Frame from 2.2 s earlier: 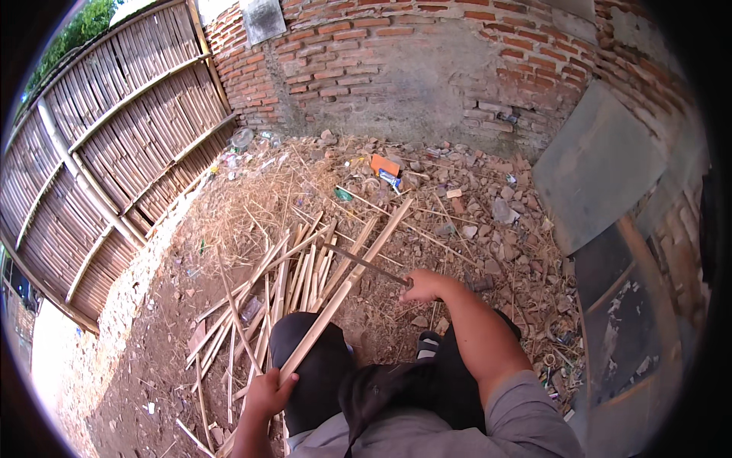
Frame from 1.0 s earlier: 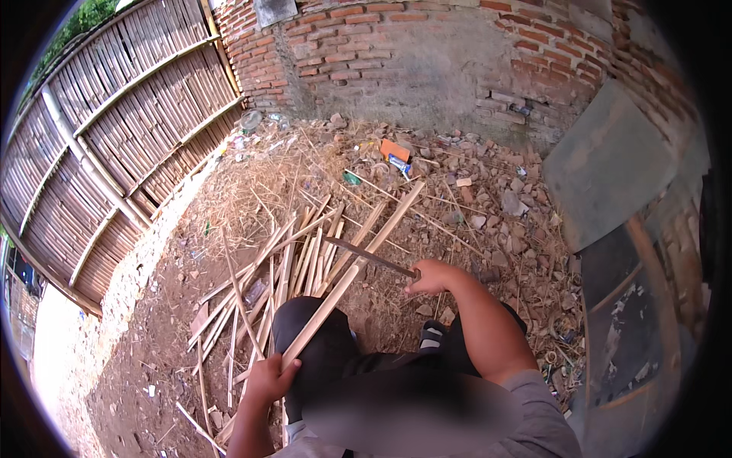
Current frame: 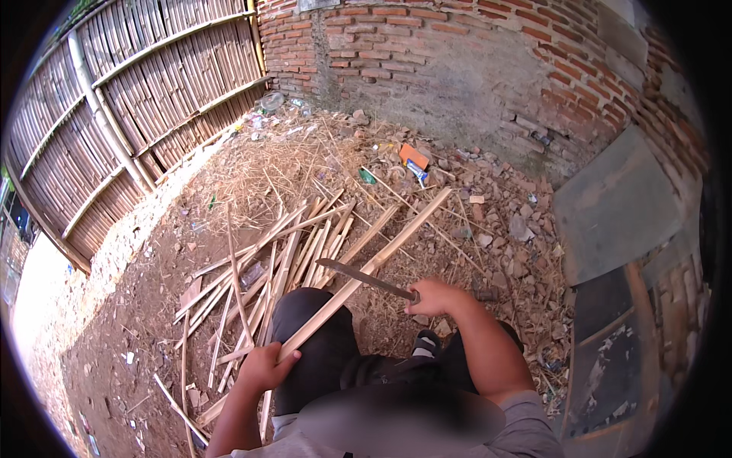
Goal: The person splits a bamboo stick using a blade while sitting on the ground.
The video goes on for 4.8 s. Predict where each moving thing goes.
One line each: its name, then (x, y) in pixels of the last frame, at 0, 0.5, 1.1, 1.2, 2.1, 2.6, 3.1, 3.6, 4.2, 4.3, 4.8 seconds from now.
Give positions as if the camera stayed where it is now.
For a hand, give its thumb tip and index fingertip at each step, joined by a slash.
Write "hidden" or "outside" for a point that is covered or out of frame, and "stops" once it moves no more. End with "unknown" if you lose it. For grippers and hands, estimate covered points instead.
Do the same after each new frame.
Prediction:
long machete blade: (368, 279) (383, 259) (386, 257) (385, 256) (388, 255) (359, 284) (361, 283) (392, 245) (392, 249) (391, 249) (370, 271)
right hand: (407, 311)/(412, 302) (415, 301)/(421, 290) (418, 300)/(423, 288) (417, 300)/(422, 288) (413, 306)/(419, 296) (402, 315)/(403, 299) (401, 315)/(403, 298) (418, 293)/(424, 279) (418, 292)/(424, 281) (416, 294)/(423, 281) (407, 305)/(410, 295)

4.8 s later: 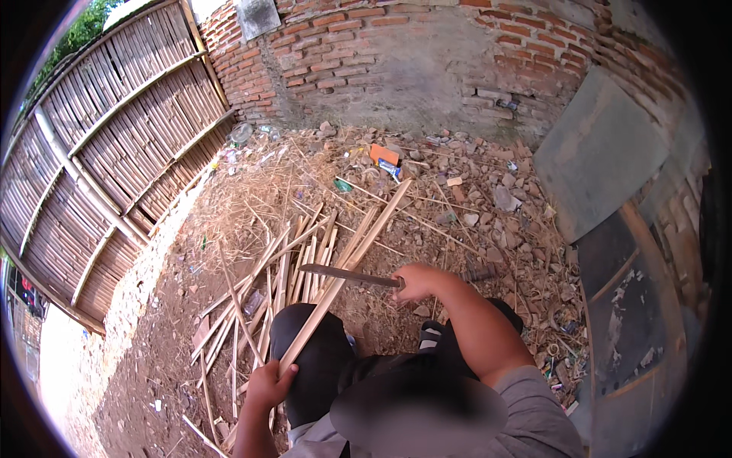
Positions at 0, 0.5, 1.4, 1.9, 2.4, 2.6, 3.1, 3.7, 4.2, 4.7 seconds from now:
long machete blade: (352, 276) (354, 275) (355, 272) (362, 261) (356, 268) (355, 268) (356, 270) (354, 268) (363, 258) (355, 267)
right hand: (395, 301)/(398, 291) (397, 301)/(399, 292) (399, 300)/(400, 290) (403, 294)/(405, 285) (400, 296)/(401, 287) (399, 297)/(401, 288) (397, 298)/(400, 289) (396, 299)/(398, 290) (404, 290)/(406, 277) (399, 296)/(401, 282)

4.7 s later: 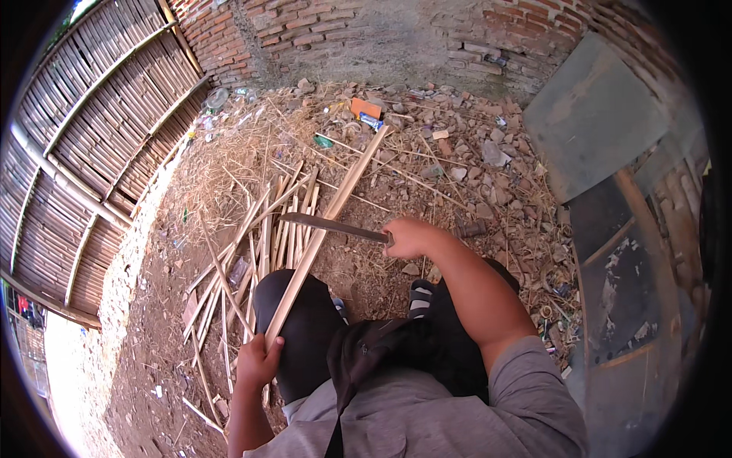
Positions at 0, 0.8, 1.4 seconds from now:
long machete blade: (337, 227) (354, 196) (390, 158)
long split bamboo strip: (318, 235) (321, 233) (257, 250)
left hand: (281, 340)/(265, 352) (279, 339)/(264, 350) (241, 368)/(231, 380)
right hand: (386, 256)/(388, 240) (393, 241)/(396, 227) (411, 208)/(421, 199)

